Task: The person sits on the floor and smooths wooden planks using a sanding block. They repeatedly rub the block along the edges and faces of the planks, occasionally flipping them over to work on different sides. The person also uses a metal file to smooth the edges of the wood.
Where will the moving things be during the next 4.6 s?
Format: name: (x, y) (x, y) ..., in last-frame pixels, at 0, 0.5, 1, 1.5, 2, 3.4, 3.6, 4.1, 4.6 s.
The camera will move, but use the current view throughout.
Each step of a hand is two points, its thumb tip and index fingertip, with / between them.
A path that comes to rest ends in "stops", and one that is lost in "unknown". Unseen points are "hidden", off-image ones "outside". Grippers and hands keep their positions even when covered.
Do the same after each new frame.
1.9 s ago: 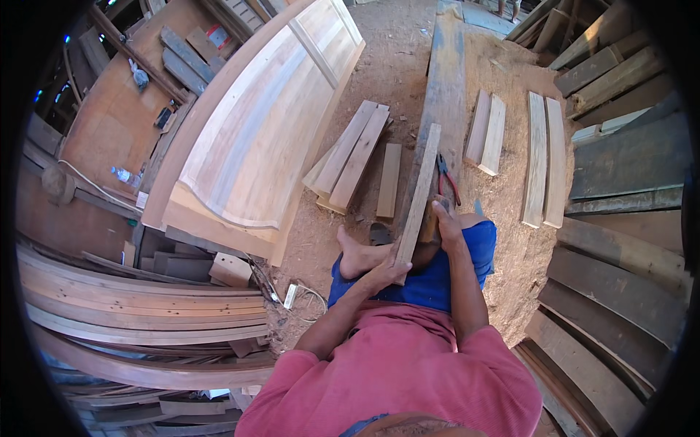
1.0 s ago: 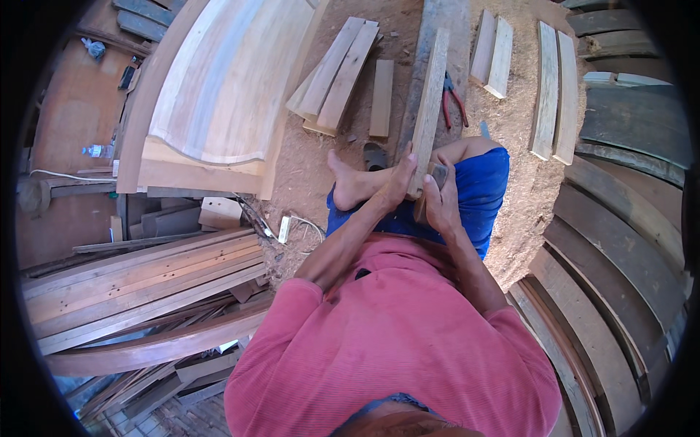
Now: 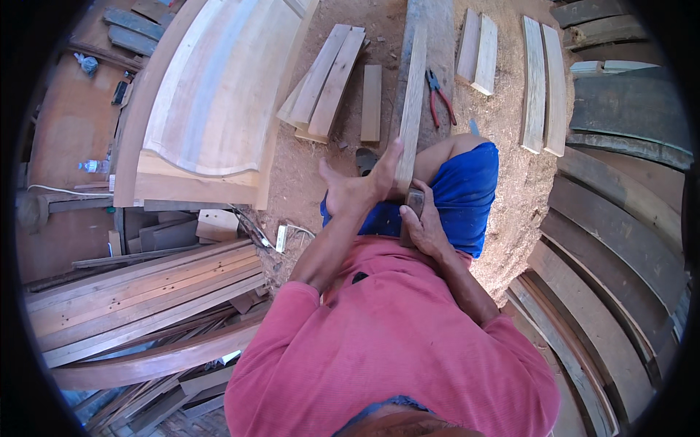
light wooden plank: (412, 104) (421, 99) (421, 99) (441, 93) (479, 88) (492, 77) (490, 70) (477, 73) (479, 50)
brown wooden sanding block: (412, 213) (437, 173) (436, 146) (477, 121) (534, 120) (546, 92) (534, 116) (528, 106) (539, 76)
left hand: (401, 144)/(413, 146) (410, 136)/(424, 135) (411, 136)/(423, 131) (431, 156)/(432, 67) (477, 164)/(463, 12) (487, 162)/outside (486, 157)/outside (474, 160)/outside (494, 133)/outside
right hand: (405, 209)/(416, 182) (441, 161)/(459, 133) (428, 133)/(438, 115) (485, 99)/(480, 72) (546, 128)/(558, 57) (551, 69)/(554, 32) (540, 92)/(548, 44) (535, 74)/(543, 32) (552, 46)/(543, 4)

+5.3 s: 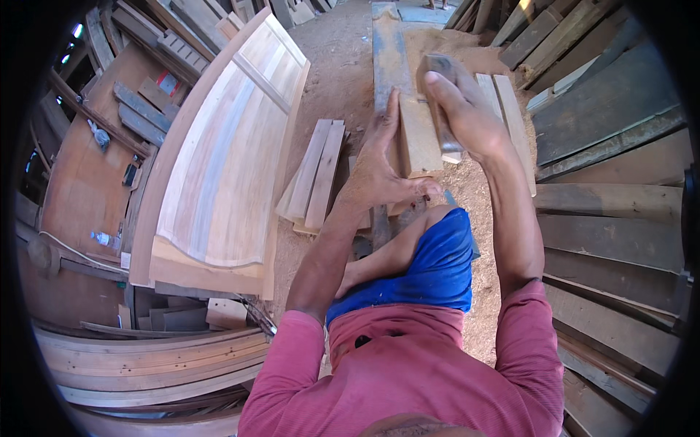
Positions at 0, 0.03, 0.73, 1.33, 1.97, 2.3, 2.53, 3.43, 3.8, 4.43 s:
light wooden plank: (417, 140) (414, 139) (401, 135) (316, 172) (243, 300) (241, 305) (266, 282) (294, 256) (298, 250) (289, 249)
brown wooden sanding block: (440, 101) (437, 97) (446, 148) (416, 189) (359, 245) (363, 239) (363, 244) (291, 167) (282, 136) (297, 208)
left hand: (439, 194)/(383, 87) (440, 196)/(382, 89) (415, 182)/(372, 105) (313, 145)/(278, 86) (208, 279)/(179, 228) (171, 256)/(179, 218) (190, 205)/(222, 181) (242, 174)/(262, 159) (245, 168)/(265, 157) (227, 166)/(241, 159)
right hand: (428, 77)/(426, 66) (425, 74)/(423, 64) (451, 127)/(446, 111) (422, 172)/(418, 145) (351, 224)/(343, 234) (360, 218)/(348, 233) (362, 228)/(350, 235) (284, 184)/(295, 124) (274, 138)/(286, 92) (291, 198)/(289, 164)

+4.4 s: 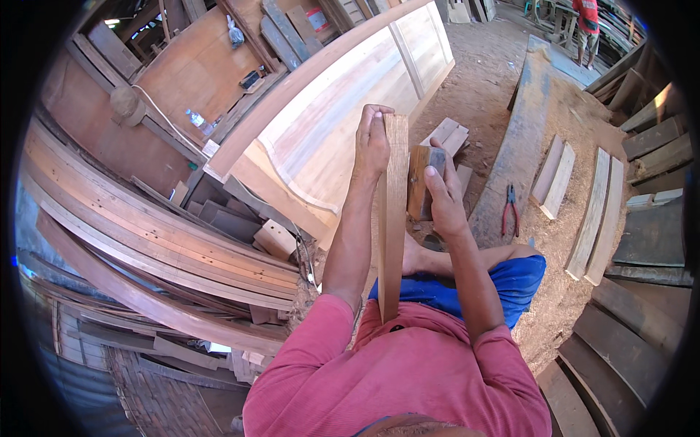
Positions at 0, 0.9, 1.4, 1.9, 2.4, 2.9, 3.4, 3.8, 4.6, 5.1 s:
light wooden plank: (393, 213) (396, 215) (399, 215) (394, 214) (435, 110) (498, 214) (491, 211) (492, 214) (507, 198) (501, 202)
brown wooden sanding block: (424, 181) (426, 189) (457, 171) (446, 245) (493, 258) (499, 261) (486, 261) (481, 278) (517, 235) (501, 250)
left hand: (376, 114)/(391, 115) (378, 127)/(398, 126) (385, 116)/(402, 120) (373, 137)/(393, 125) (399, 115)/(400, 85) (473, 253)/(470, 228) (457, 278)/(460, 252) (461, 276)/(463, 256) (489, 241)/(488, 219) (474, 253)/(476, 232)
right hand: (427, 169)/(434, 141) (412, 188)/(429, 145) (469, 151)/(464, 131) (455, 227)/(450, 215) (512, 245)/(503, 232) (513, 238)/(502, 224) (492, 247)/(492, 239) (485, 267)/(494, 255) (525, 220)/(530, 204) (509, 237)/(515, 222)

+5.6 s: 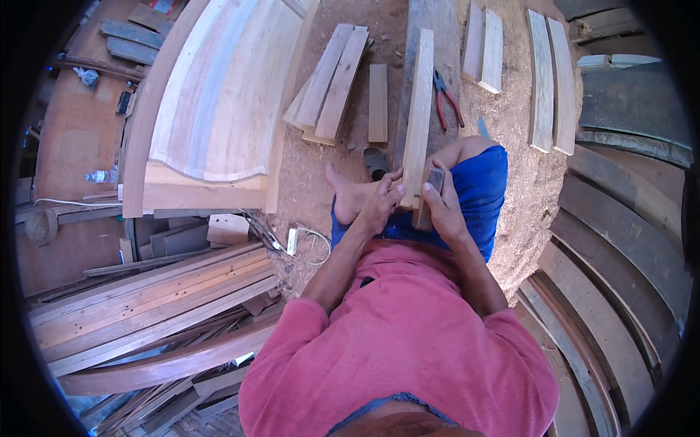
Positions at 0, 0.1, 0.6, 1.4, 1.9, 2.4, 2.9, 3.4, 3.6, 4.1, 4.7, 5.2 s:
light wooden plank: (419, 115) (418, 116) (407, 146) (408, 139) (409, 136) (407, 142) (401, 145) (409, 135) (409, 138) (411, 135) (395, 139) (338, 91)
brown wooden sanding block: (429, 197) (426, 196) (425, 174) (423, 171) (419, 173) (425, 163) (435, 90) (446, 70) (446, 69) (447, 68) (453, 119) (412, 96)
left hand: (401, 185)/(405, 171) (401, 186)/(404, 174) (379, 228)/(379, 205) (409, 176)/(409, 162) (405, 172)/(406, 163) (401, 165)/(394, 141) (421, 121)/(414, 91) (421, 129)/(408, 96) (422, 129)/(409, 97) (422, 129)/(409, 96) (412, 114)/(411, 109) (355, 124)/(310, 64)
right hand: (427, 184)/(434, 162) (424, 182)/(433, 161) (423, 161)/(431, 142) (420, 159)/(428, 139) (414, 163)/(425, 140) (427, 151)/(434, 133) (431, 75)/(443, 69) (439, 61)/(442, 58) (439, 62)/(442, 60) (437, 60)/(442, 57) (462, 102)/(457, 100) (423, 75)/(411, 63)

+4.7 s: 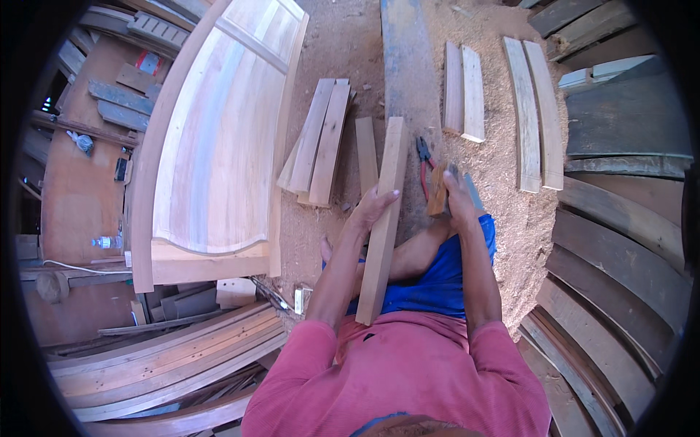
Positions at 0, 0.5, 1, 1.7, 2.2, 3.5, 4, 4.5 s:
light wooden plank: (384, 219) (320, 208) (277, 290) (319, 281) (312, 273) (417, 219) (406, 206) (411, 189)
brown wooden sanding block: (440, 189) (394, 190) (329, 246) (344, 189) (349, 232) (448, 232) (424, 258) (419, 262)
left hand: (398, 194)/(398, 183) (338, 246)/(292, 175) (287, 321)/(214, 185) (355, 298)/(290, 207) (329, 301)/(282, 192) (419, 278)/(403, 237) (384, 261)/(406, 248) (389, 241)/(412, 240)
right hand: (447, 172)/(443, 167) (402, 171)/(391, 152) (319, 236)/(310, 164) (323, 203)/(327, 158) (327, 232)/(329, 171) (457, 219)/(447, 200) (426, 248)/(425, 224) (409, 255)/(422, 235)

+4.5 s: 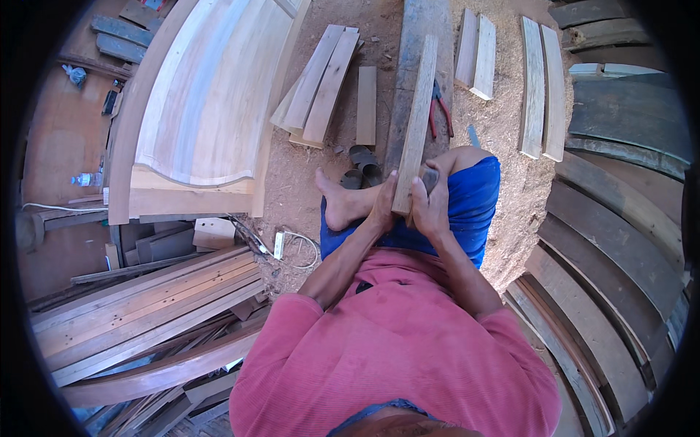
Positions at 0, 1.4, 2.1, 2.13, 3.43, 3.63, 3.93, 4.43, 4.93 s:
light wooden plank: (417, 122) (412, 108) (407, 122) (409, 122) (395, 129) (390, 111) (418, 108) (416, 114) (414, 116)
brown wooden sanding block: (424, 190) (428, 142) (422, 205) (422, 203) (428, 161) (425, 158) (430, 159) (413, 199) (414, 197)
left hand: (390, 173)/(412, 176) (386, 156)/(410, 167) (383, 175)/(404, 186) (383, 174)/(405, 185) (380, 203)/(376, 185) (381, 190)/(368, 167) (400, 185)/(390, 155) (329, 170)/(393, 161) (393, 164)/(397, 149)
right hand: (416, 181)/(429, 164) (416, 139)/(430, 124) (418, 195)/(428, 174) (416, 195)/(426, 173) (432, 144)/(426, 134) (429, 142)/(422, 131) (434, 142)/(428, 131) (413, 184)/(423, 165) (411, 183)/(425, 162)

